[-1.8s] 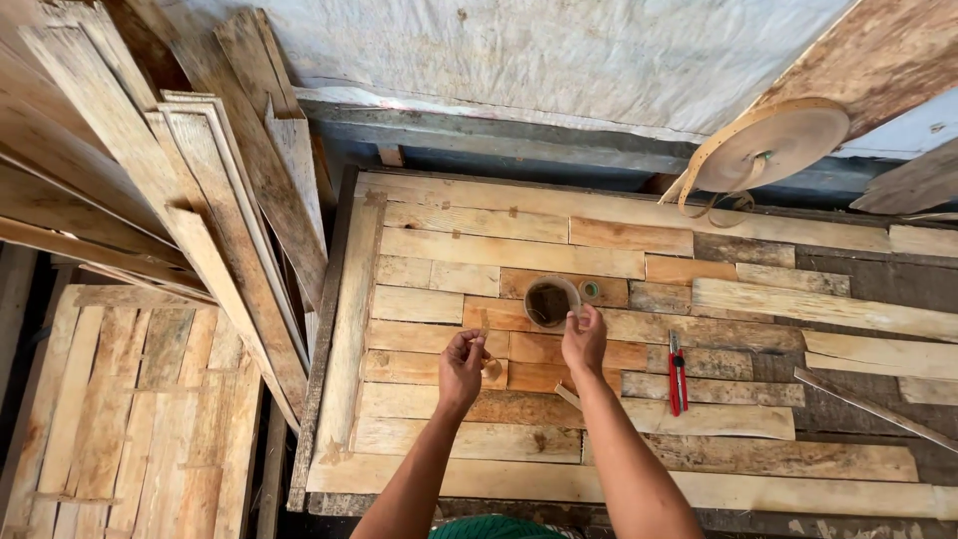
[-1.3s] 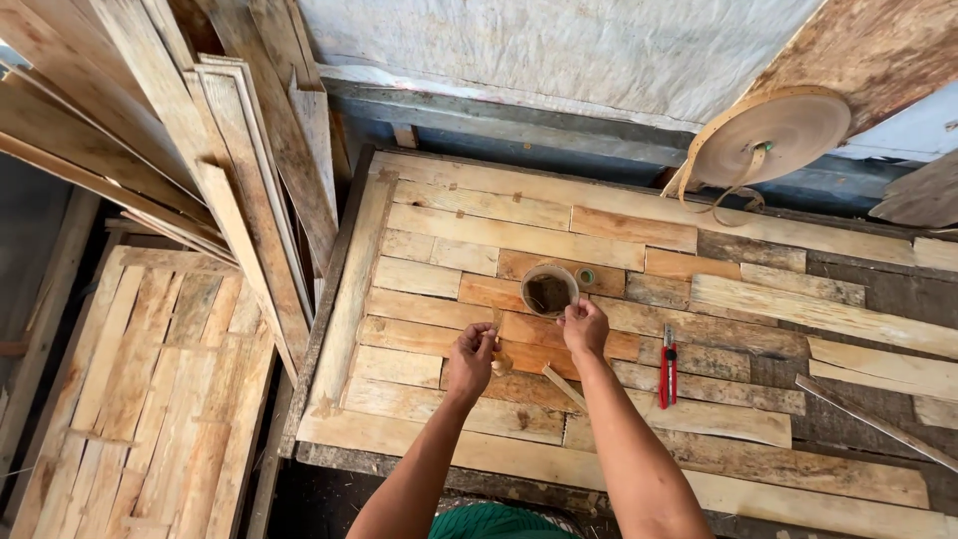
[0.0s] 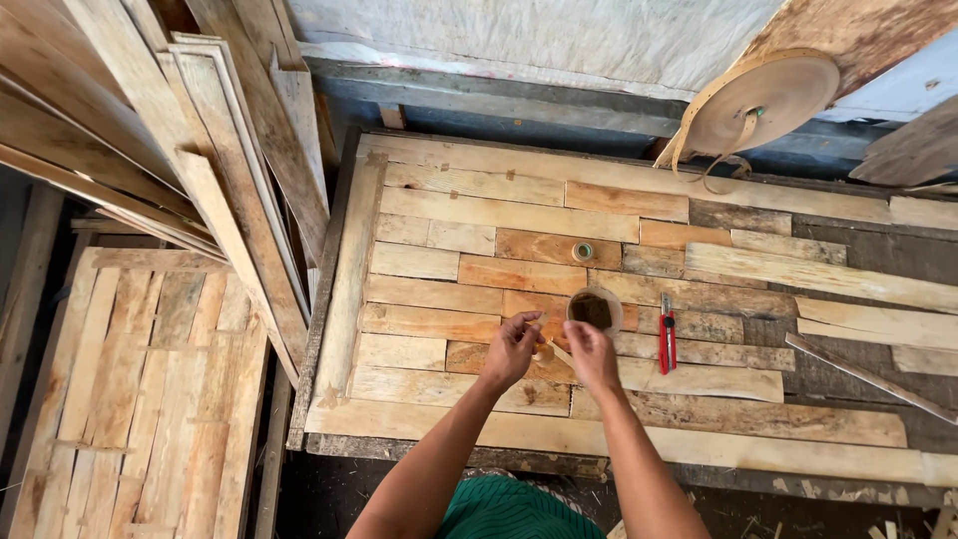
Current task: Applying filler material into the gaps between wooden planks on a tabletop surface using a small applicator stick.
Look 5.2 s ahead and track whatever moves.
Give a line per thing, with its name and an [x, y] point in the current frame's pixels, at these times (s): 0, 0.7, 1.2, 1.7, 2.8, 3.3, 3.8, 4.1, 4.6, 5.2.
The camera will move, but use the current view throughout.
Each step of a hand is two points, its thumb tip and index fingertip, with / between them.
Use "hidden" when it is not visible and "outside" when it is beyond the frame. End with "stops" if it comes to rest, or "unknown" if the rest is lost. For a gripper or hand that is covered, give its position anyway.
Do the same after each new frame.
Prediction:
strip of perforated brown paper tape with coiled end: [542, 338] [537, 330] [587, 315] [604, 315] [602, 312] [603, 312] [598, 312] [586, 320] [562, 329] [556, 328]
left hand: [539, 325]/[543, 315] [531, 322]/[533, 324] [571, 330]/[565, 340] [590, 325]/[582, 335] [584, 322]/[572, 329] [582, 324]/[570, 332] [577, 326]/[568, 332] [563, 326]/[555, 338] [546, 336]/[538, 347] [527, 338]/[521, 348]
right hand: [569, 324]/[567, 324] [538, 322]/[534, 321] [588, 316]/[589, 317] [616, 307]/[622, 308] [583, 316]/[619, 304] [583, 316]/[621, 308] [584, 316]/[617, 316] [586, 312]/[617, 314] [588, 310]/[616, 316] [625, 300]/[636, 300]

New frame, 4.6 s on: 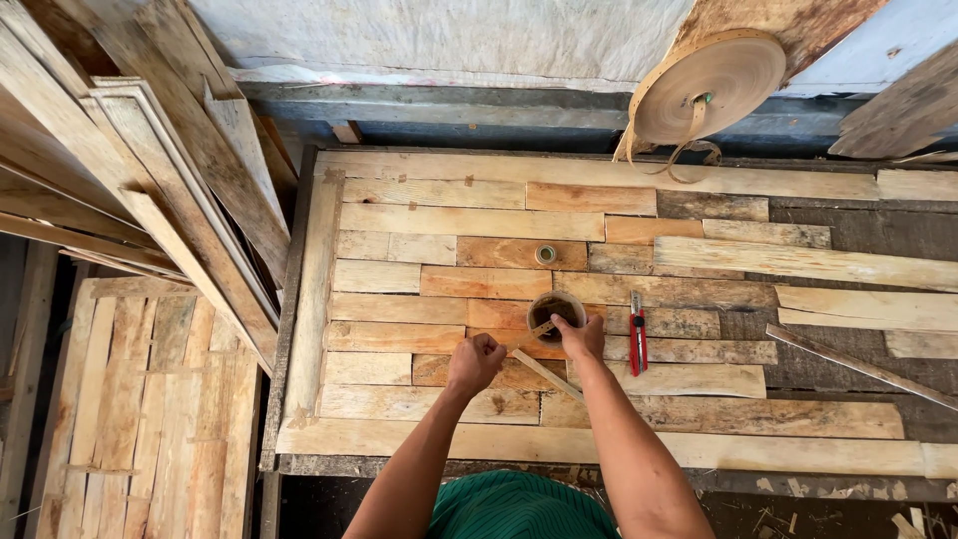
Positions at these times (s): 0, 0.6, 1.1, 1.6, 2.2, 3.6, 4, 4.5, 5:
strip of perforated brown paper tape with coiled end: [525, 337] [516, 336] [513, 339] [512, 339] [514, 336] [508, 245] [519, 223] [520, 215] [524, 213]
left hand: [504, 345]/[498, 356] [486, 348]/[482, 359] [482, 352]/[478, 363] [481, 354]/[478, 365] [482, 351]/[477, 363] [499, 271]/[502, 278] [509, 251]/[511, 258] [515, 241]/[518, 248] [519, 242]/[519, 251]
right hand: [553, 316]/[583, 320] [586, 305]/[597, 304] [541, 323]/[547, 324] [539, 328]/[546, 330] [544, 323]/[549, 326] [524, 226]/[528, 219] [529, 192]/[533, 189] [527, 196]/[532, 191] [529, 183]/[533, 180]

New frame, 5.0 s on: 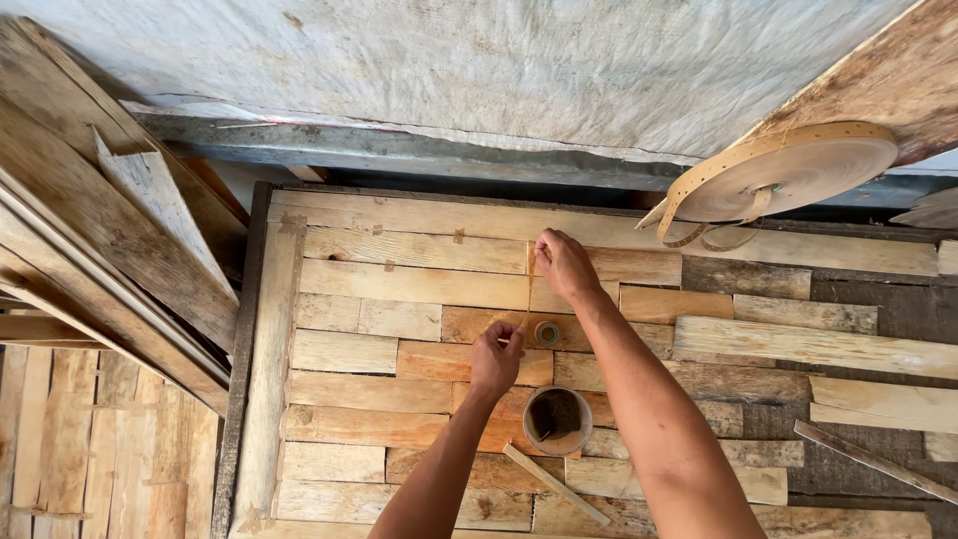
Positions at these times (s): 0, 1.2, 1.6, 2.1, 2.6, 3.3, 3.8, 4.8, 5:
right hand: [537, 252]/[542, 249] [529, 231]/[533, 234] [533, 232]/[535, 231] [530, 234]/[536, 233] stops

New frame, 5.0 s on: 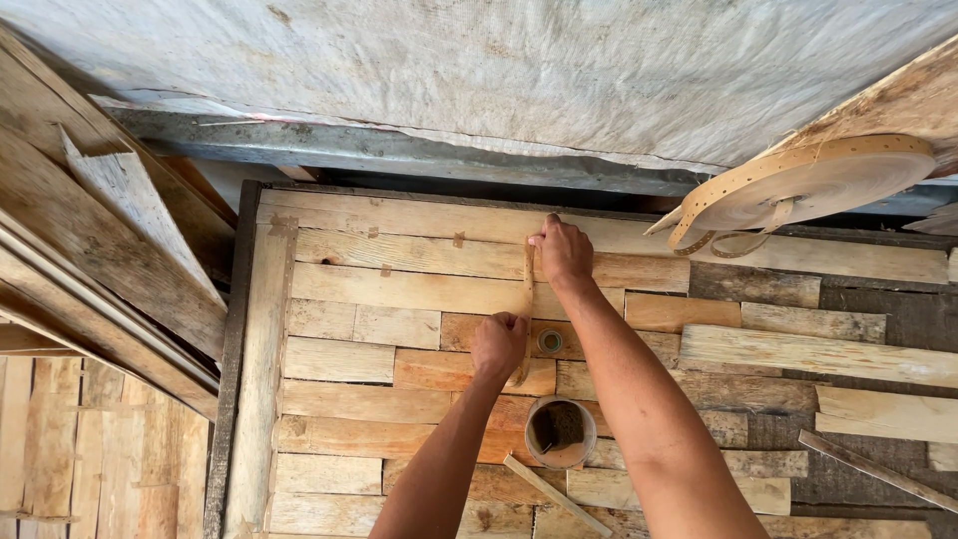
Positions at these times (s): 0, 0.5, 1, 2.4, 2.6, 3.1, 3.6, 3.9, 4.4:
left hand: [525, 317]/[519, 326] [527, 318]/[521, 331] [515, 286]/[515, 260] [502, 283]/[532, 245] [503, 285]/[532, 245] [508, 284]/[523, 246] [504, 286]/[519, 245] [504, 287]/[520, 245] [521, 287]/[531, 245]
right hand: [529, 237]/[547, 237] [531, 236]/[546, 237] [531, 237]/[547, 234] [552, 286]/[551, 273] [556, 272]/[561, 271] [533, 232]/[551, 243] [525, 234]/[552, 244] [526, 234]/[552, 242] [530, 229]/[552, 244]

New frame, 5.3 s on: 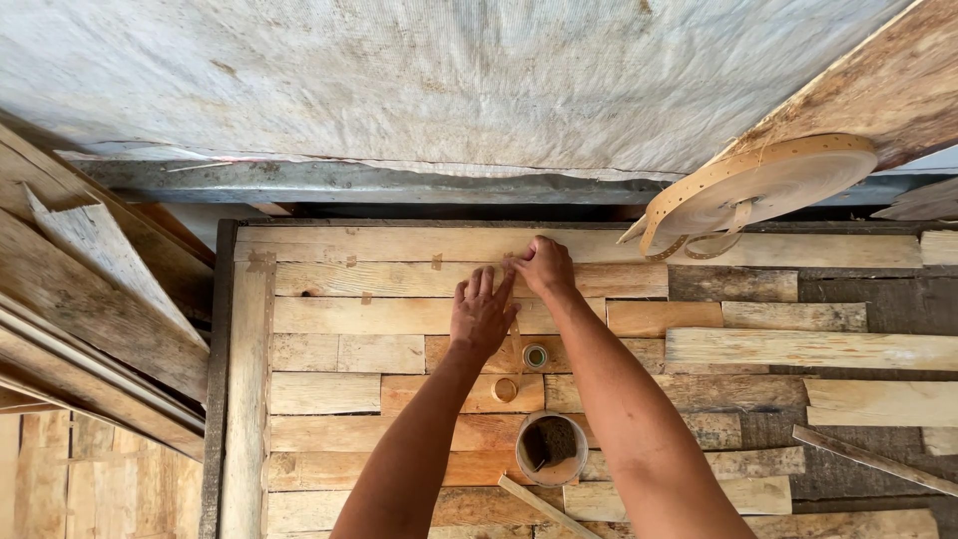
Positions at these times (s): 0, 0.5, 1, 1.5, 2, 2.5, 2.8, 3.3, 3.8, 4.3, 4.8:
left hand: [519, 307]/[511, 266] [515, 303]/[509, 268] [501, 298]/[501, 263] [486, 300]/[491, 267] [482, 299]/[490, 270] [477, 306]/[504, 270] [481, 300]/[503, 270] stops
right hand: [500, 262]/[528, 262] [499, 251]/[529, 259] [513, 252]/[529, 257] [514, 250]/[527, 259] [514, 272]/[523, 261] [509, 281]/[524, 260] [509, 283]/[525, 262] [509, 288]/[524, 262] [504, 294]/[523, 264] [504, 297]/[521, 263] [502, 302]/[520, 265]

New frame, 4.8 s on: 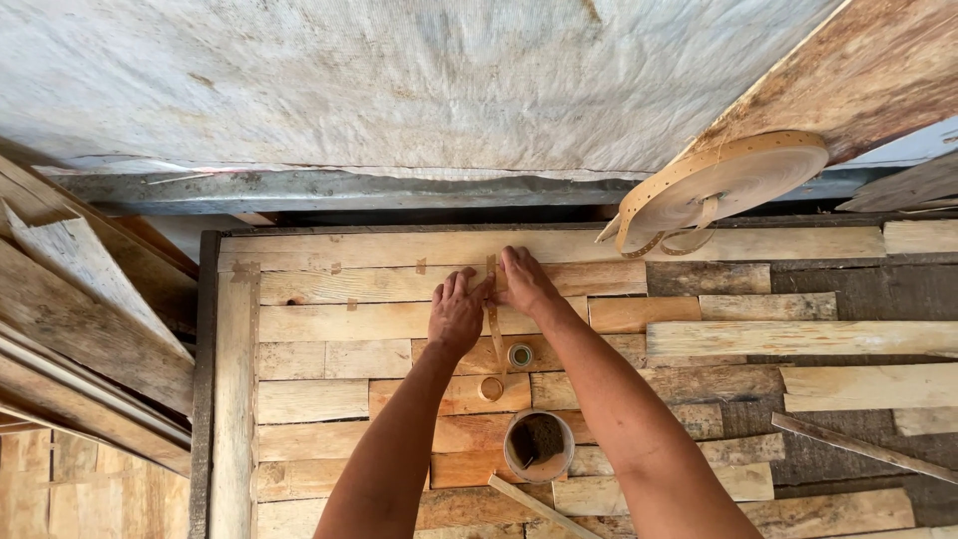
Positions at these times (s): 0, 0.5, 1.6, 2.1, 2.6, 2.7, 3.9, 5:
left hand: [472, 304]/[491, 274] [475, 303]/[492, 275] [463, 312]/[493, 275] [467, 311]/[492, 273] [466, 311]/[491, 275] [465, 312]/[491, 274] [469, 314]/[500, 282] [494, 311]/[478, 324]
right hand: [489, 305]/[505, 268] [493, 304]/[504, 267] [499, 257]/[524, 261] [482, 265]/[523, 256] [481, 261]/[526, 253] [482, 262]/[526, 255] [487, 270]/[524, 278] [492, 304]/[520, 289]

